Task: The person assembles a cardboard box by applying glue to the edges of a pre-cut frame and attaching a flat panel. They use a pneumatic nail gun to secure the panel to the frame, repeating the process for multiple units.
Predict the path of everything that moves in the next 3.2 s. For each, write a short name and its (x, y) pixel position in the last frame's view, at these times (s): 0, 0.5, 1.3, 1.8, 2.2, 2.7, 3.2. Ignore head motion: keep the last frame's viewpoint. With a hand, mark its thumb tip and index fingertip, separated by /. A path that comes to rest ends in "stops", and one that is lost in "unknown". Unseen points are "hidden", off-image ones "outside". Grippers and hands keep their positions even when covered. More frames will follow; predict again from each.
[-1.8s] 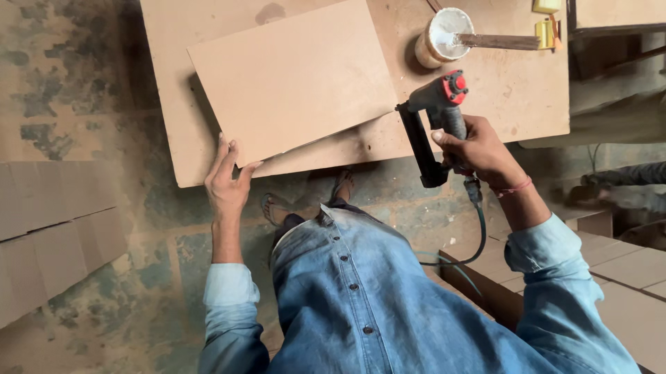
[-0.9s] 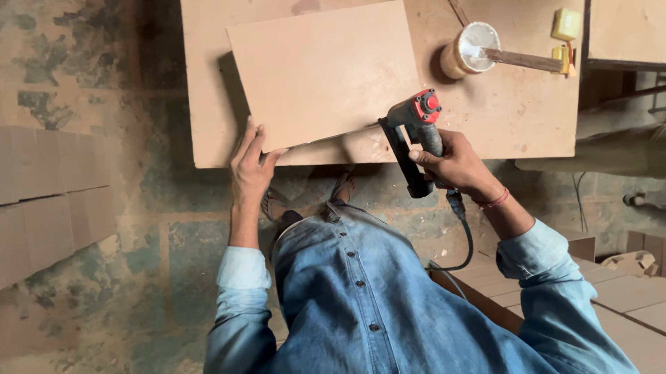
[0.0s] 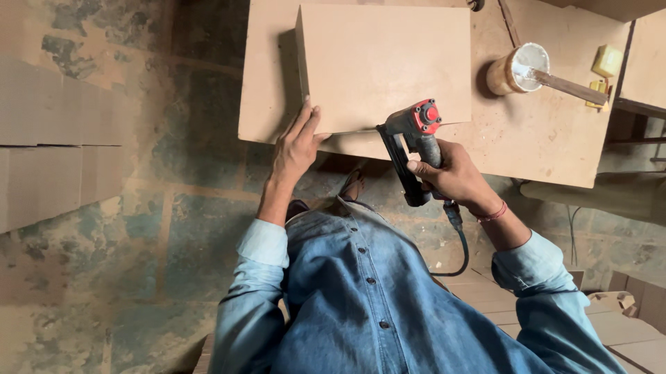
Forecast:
tan rectangular box with flat panel: (385, 69) (383, 67) (380, 67) (377, 67) (381, 69) (355, 66) (350, 59)
red and black pneumatic nail gun: (413, 143) (411, 145) (382, 148) (355, 148) (438, 133) (453, 153) (482, 151)
left hand: (324, 134)/(317, 108) (326, 134)/(318, 107) (314, 136)/(316, 110) (303, 145)/(316, 109) (306, 145)/(313, 108) (306, 62)/(263, 32) outside
right hand: (410, 164)/(414, 161) (402, 164)/(410, 167) (372, 168)/(380, 165) (346, 170)/(358, 169) (427, 150)/(434, 154) (449, 173)/(451, 161) (476, 168)/(479, 154)

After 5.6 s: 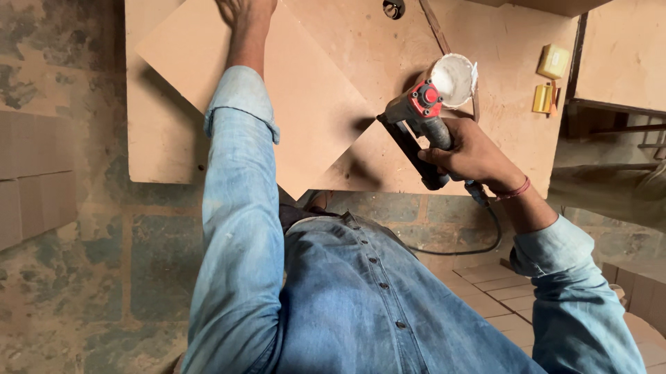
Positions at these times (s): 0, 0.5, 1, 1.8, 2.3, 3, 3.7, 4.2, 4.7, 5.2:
tan rectangular box with flat panel: hidden hidden (258, 71) (264, 78) (260, 84) (262, 83) (265, 88) (264, 87) (248, 90) (225, 89)
red and black pneumatic nail gun: (418, 126) (417, 125) (417, 142) (388, 154) (373, 170) (367, 178) (344, 200) (359, 201) (399, 192) (408, 212)
right hand: (424, 156)/(427, 146) (422, 155)/(424, 145) (423, 174)/(419, 158) (397, 183)/(400, 174) (384, 200)/(386, 189) (377, 208)/(383, 199) (356, 228)/(362, 219) (368, 228)/(371, 217) (394, 217)/(402, 216) (401, 232)/(409, 236)

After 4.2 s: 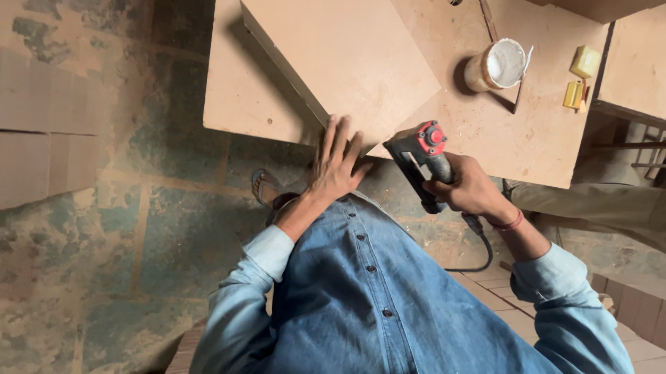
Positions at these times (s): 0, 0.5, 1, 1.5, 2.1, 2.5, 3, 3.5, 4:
tan rectangular box with flat panel: (342, 49) (320, 54) (294, 53) (357, 64) (360, 64) (364, 62) (367, 63) (371, 64) (367, 68)
red and black pneumatic nail gun: (421, 160) (458, 155) (462, 176) (499, 119) (494, 111) (473, 131) (455, 149) (442, 166) (441, 174)
left hand: (367, 163)/(359, 133) (256, 148)/(261, 118) outside (422, 137)/(426, 103) (423, 133)/(427, 109) (405, 150)/(405, 128) (395, 163)/(391, 141) (377, 170)/(387, 139) (345, 137)/(350, 97)
right hand: (429, 184)/(431, 176) (452, 178)/(459, 178) (454, 194)/(460, 198) (499, 147)/(497, 135) (497, 139)/(501, 130) (481, 157)/(483, 153) (467, 175)/(469, 169) (453, 190)/(458, 184) (453, 200)/(449, 187)

